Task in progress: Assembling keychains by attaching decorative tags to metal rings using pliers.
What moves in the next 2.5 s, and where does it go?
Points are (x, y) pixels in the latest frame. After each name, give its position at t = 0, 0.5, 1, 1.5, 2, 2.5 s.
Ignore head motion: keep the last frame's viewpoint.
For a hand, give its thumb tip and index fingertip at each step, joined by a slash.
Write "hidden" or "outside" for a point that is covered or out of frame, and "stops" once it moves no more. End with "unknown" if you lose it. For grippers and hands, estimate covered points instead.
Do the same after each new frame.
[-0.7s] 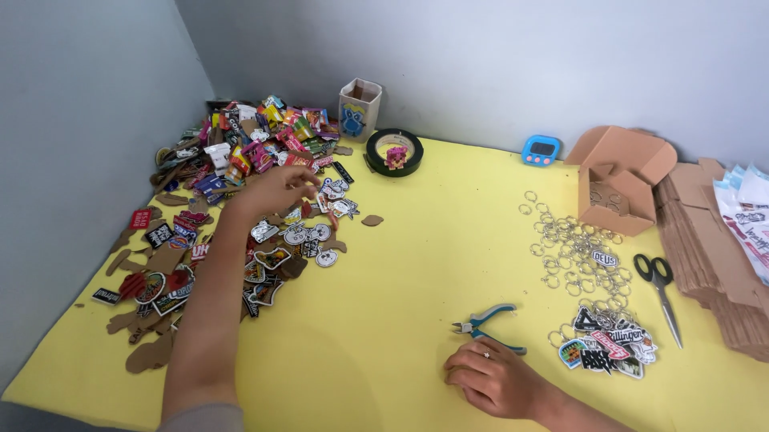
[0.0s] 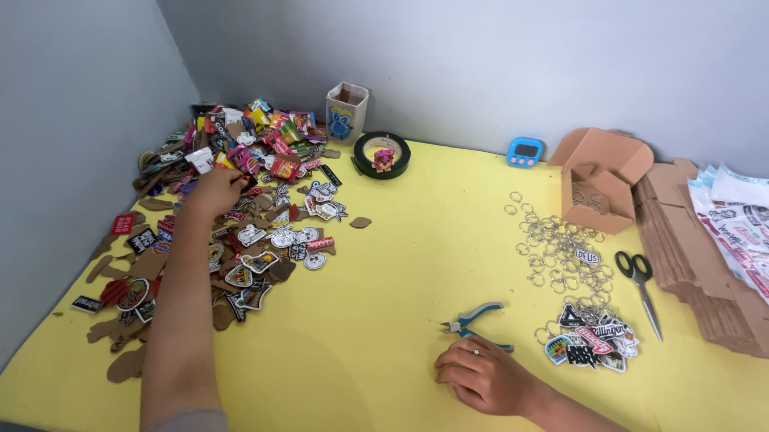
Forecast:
red rectangular tag with white block lettering: hidden hidden hidden (329, 194) (435, 282) (441, 288)
left hand: (245, 180)/(242, 177) (241, 203)/(238, 183) (279, 214)/(276, 207) (342, 198)/(338, 193) (433, 280)/(426, 278) (436, 287)/(431, 275)
right hand: (450, 376)/(442, 380) (447, 376)/(441, 379) (447, 375)/(441, 378) (446, 377)/(440, 378) (533, 293)/(529, 285) (505, 312)/(495, 302)

